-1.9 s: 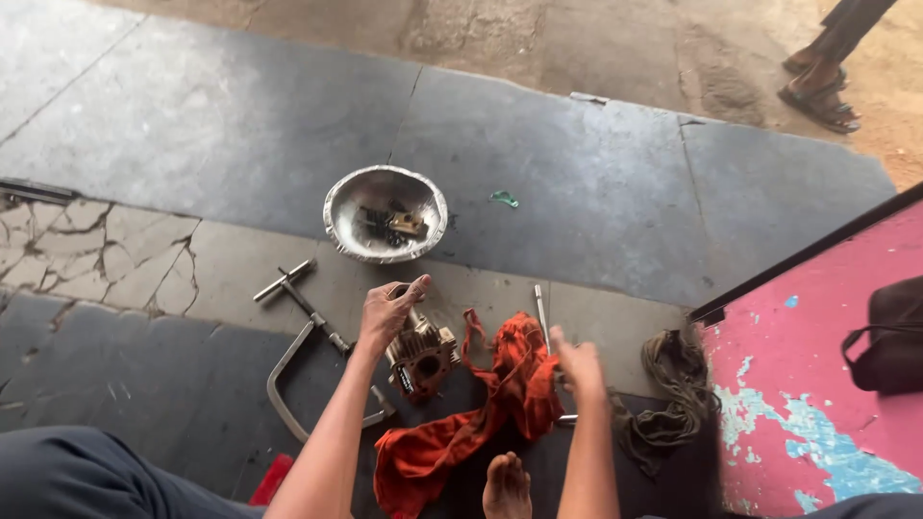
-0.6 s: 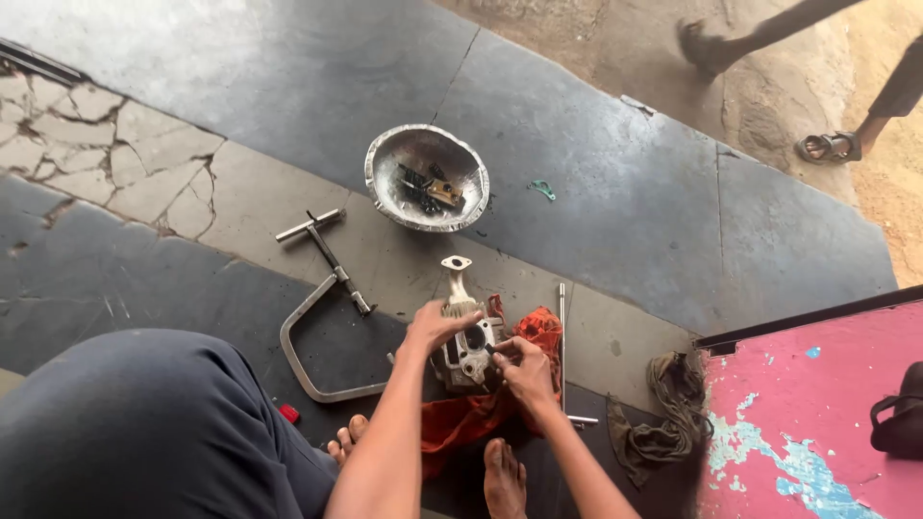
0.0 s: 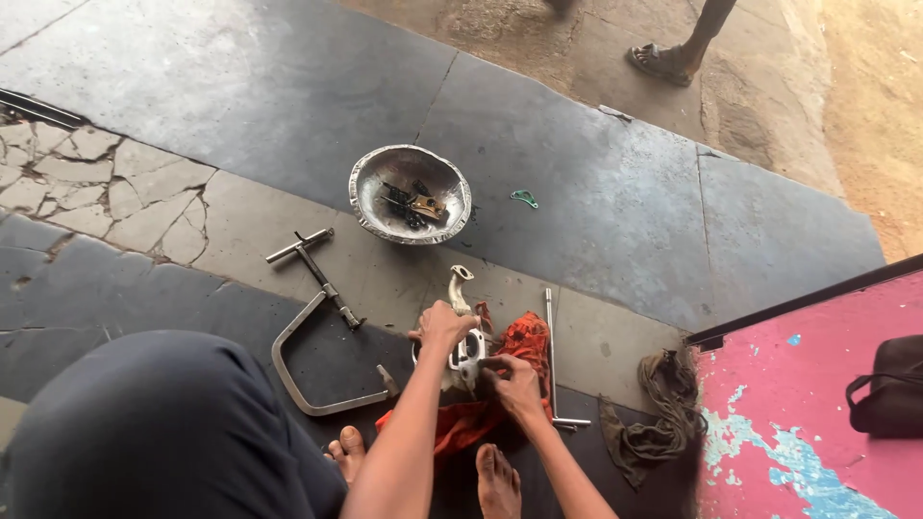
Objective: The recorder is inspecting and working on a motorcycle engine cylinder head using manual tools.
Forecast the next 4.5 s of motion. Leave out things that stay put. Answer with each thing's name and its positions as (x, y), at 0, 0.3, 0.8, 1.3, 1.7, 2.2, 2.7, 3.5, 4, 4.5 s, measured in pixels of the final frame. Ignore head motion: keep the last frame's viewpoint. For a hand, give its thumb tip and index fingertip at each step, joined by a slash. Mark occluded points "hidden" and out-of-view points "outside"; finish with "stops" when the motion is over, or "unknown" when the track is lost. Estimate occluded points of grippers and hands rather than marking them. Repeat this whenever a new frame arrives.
thin metal scraper blade: (487, 368) (485, 360) (481, 351) (481, 356) (486, 339) (481, 334) (478, 330) (477, 332) (483, 336) hidden
right hand: (484, 371)/(485, 359) (482, 364)/(479, 358) (492, 360)/(478, 350) (494, 358)/(486, 351) (493, 342)/(492, 344) (492, 340)/(486, 335) (495, 334)/(487, 334) (492, 339)/(485, 336) (489, 348)/(484, 338) (492, 351)/(489, 339)

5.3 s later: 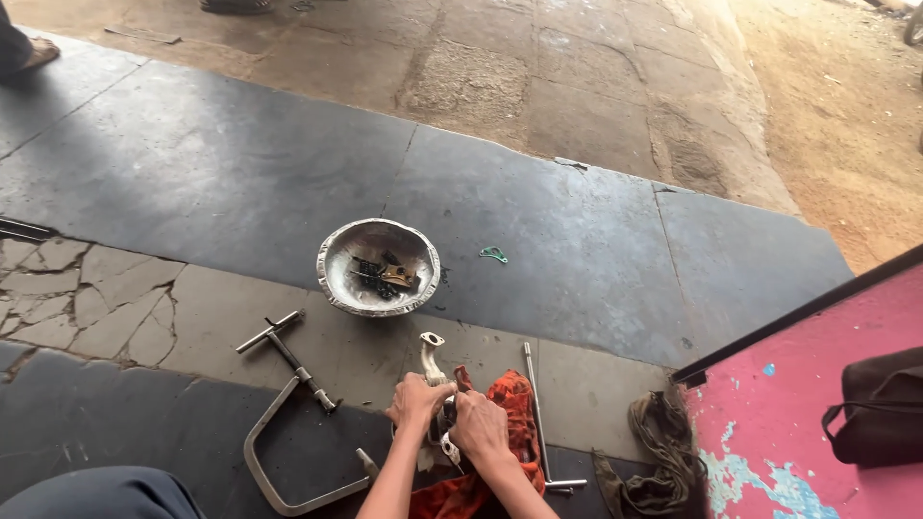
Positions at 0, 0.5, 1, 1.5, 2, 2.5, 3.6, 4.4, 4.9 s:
thin metal scraper blade: hidden (457, 409) (454, 408) hidden hidden hidden (460, 414) (478, 408) (490, 404)
left hand: (455, 388)/(434, 393) (454, 387)/(434, 393) (452, 386)/(435, 392) (452, 389)/(434, 393) (457, 389)/(435, 390) (458, 388)/(426, 383) (456, 392)/(437, 396) (456, 390)/(431, 400) (448, 390)/(416, 388)
right hand: (463, 414)/(462, 407) (455, 409)/(454, 414) (452, 410)/(454, 418) (467, 418)/(453, 405) (476, 412)/(457, 405) (480, 411)/(464, 404) (462, 416)/(466, 411) (461, 410)/(462, 405) (489, 402)/(488, 397)

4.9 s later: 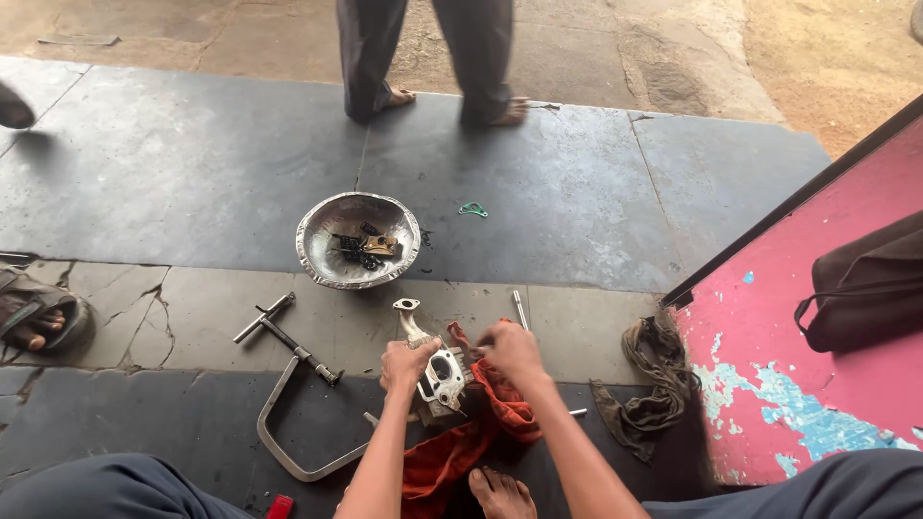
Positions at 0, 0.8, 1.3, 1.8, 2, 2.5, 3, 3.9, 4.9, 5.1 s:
metal cylinder head with intake pipe: (440, 383) (439, 374) (419, 381) (428, 380) (425, 376) (436, 385) (421, 381) (417, 387) (405, 376) (404, 378)
steel ring spanner: hidden outside (200, 456) (456, 321) (488, 319) (486, 339) (493, 405) (471, 419) (472, 405) (468, 415)
thin metal scraper blade: (477, 349) (492, 353) (501, 357) stops
left hand: (438, 343)/(409, 346) (437, 336)/(426, 341) (421, 342)/(407, 348) (425, 343)/(417, 352) (422, 336)/(409, 348) (420, 326)/(410, 341) (418, 329)/(414, 340) (425, 328)/(415, 344) (376, 323)/(377, 332) (387, 323)/(388, 330)
right hand: (478, 348)/(478, 344) (413, 287)/(419, 268) outside (430, 357)/(404, 341) (460, 364)/(440, 327) (486, 347)/(478, 329) (489, 404)/(477, 380) (471, 407)/(459, 395) (454, 407)/(445, 408) (434, 408)/(441, 421)

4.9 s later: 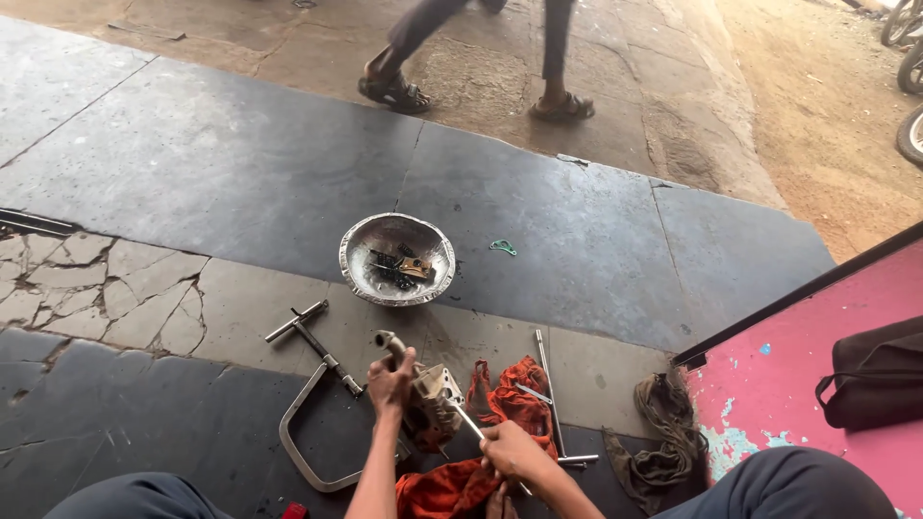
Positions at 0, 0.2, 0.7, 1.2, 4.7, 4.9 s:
metal cylinder head with intake pipe: (430, 404) (432, 406) (439, 410) (449, 410) (447, 398) (445, 400)
steel ring spanner: (486, 441) (482, 452) (484, 479) (536, 442) hidden hidden
left hand: (410, 348)/(406, 357) (424, 349)/(420, 356) (440, 354)/(434, 358) (451, 352)/(444, 356) (448, 368)/(443, 378) (443, 369)/(441, 378)
right hand: (483, 441)/(471, 442) (466, 440)/(470, 454) (473, 481)/(477, 469) (527, 440)/(536, 422) (465, 416)/(457, 413) (456, 411)/(465, 429)

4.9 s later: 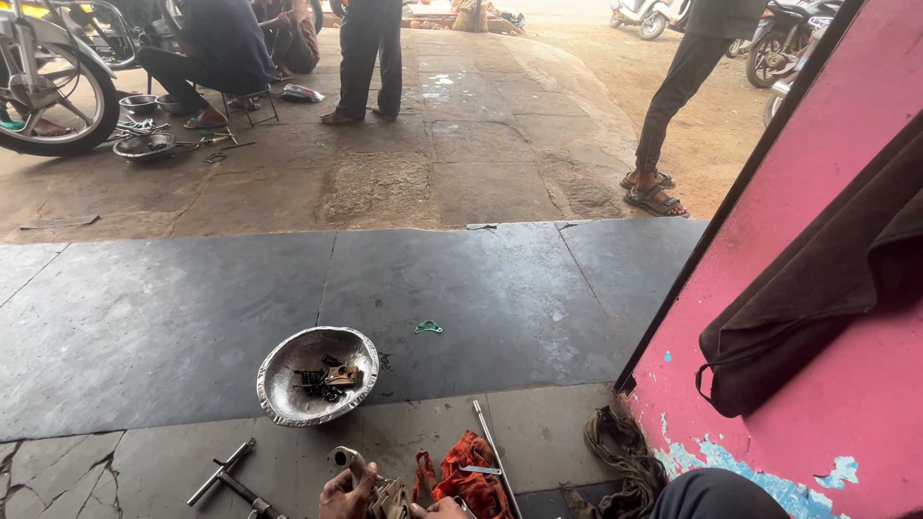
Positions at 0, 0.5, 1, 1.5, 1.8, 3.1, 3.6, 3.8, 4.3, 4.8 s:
right hand: (414, 507)/outside (413, 515)/(413, 517) (412, 514)/outside (409, 509)/outside (415, 513)/(412, 510) stops

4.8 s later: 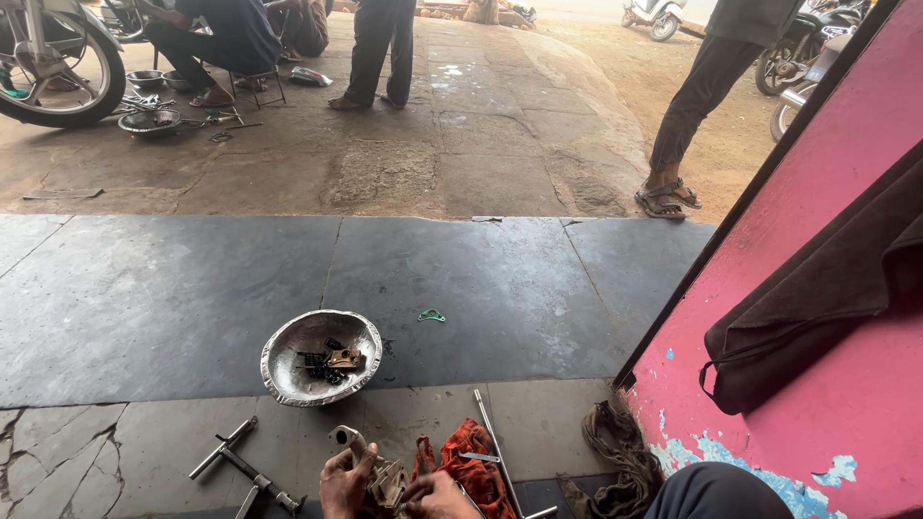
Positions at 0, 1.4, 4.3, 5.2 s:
metal cylinder head with intake pipe: (382, 483) (383, 485) (381, 484) (379, 508)
orange rag: (473, 474) (473, 474) hidden outside

